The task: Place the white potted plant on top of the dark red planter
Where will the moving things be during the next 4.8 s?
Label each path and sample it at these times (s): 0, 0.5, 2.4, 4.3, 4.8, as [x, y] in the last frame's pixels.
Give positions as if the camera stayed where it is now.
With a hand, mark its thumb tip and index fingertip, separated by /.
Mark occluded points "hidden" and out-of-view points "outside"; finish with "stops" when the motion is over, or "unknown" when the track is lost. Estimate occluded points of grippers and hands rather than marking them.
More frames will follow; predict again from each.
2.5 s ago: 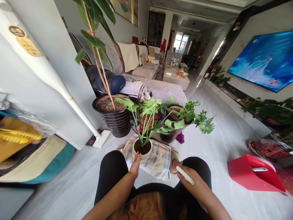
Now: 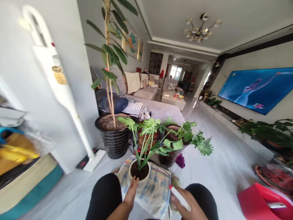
white spray bottle with red nozzle: [181, 202] [182, 198] [202, 203] [223, 204] [223, 210]
right hand: [173, 197]/[172, 196] [172, 185]/[172, 187] [193, 176]/[191, 181] [225, 175]/[220, 176] [224, 177]/[219, 177]

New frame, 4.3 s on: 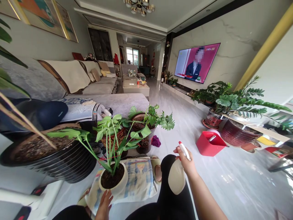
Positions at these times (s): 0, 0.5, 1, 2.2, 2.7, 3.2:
right hand: [178, 146]/[176, 147] [178, 147]/[176, 148] [177, 147]/[176, 149] [171, 148]/[170, 149] [171, 148]/[170, 148] [178, 146]/[178, 144]

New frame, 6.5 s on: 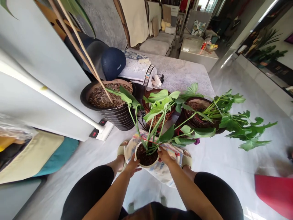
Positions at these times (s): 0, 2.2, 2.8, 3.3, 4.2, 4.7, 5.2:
white potted plant: [147, 154] [151, 152] [164, 82] [161, 92] stops
left hand: [141, 160]/[137, 153] [130, 175]/[139, 152] [150, 90]/[154, 83] [152, 94]/[153, 88] [151, 97]/[152, 93] [151, 93]/[149, 93] [138, 123]/[135, 131]
right hand: [157, 151]/[158, 147] [174, 137]/[171, 140] [183, 77]/[181, 80] [174, 88]/[172, 90] [169, 92]/[169, 95] [169, 89]/[169, 94] [176, 121]/[175, 127]

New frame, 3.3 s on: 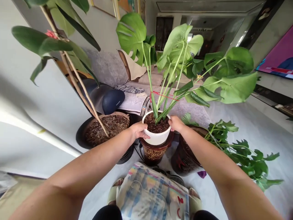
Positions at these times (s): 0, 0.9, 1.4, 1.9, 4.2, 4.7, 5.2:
left hand: [148, 130]/[149, 123] [148, 131]/[149, 126] [147, 127]/[146, 126] [132, 169]/[128, 178] [137, 170]/[142, 163] [139, 170]/[143, 163] [141, 165]/[143, 165]
right hand: [169, 121]/[167, 123] [165, 124]/[165, 126] [165, 121]/[166, 126] [174, 160]/[173, 166] [182, 189]/[181, 181] [185, 191]/[182, 190] [186, 188]/[185, 188]

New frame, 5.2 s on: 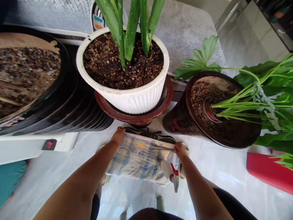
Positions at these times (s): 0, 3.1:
white spray bottle with red nozzle: [170, 172] [135, 171]
plaid cloth mat: [142, 159] [148, 154]
left hand: [123, 133]/[126, 132] outside/[96, 196]
right hand: [176, 147]/[175, 146] [147, 177]/[139, 167]

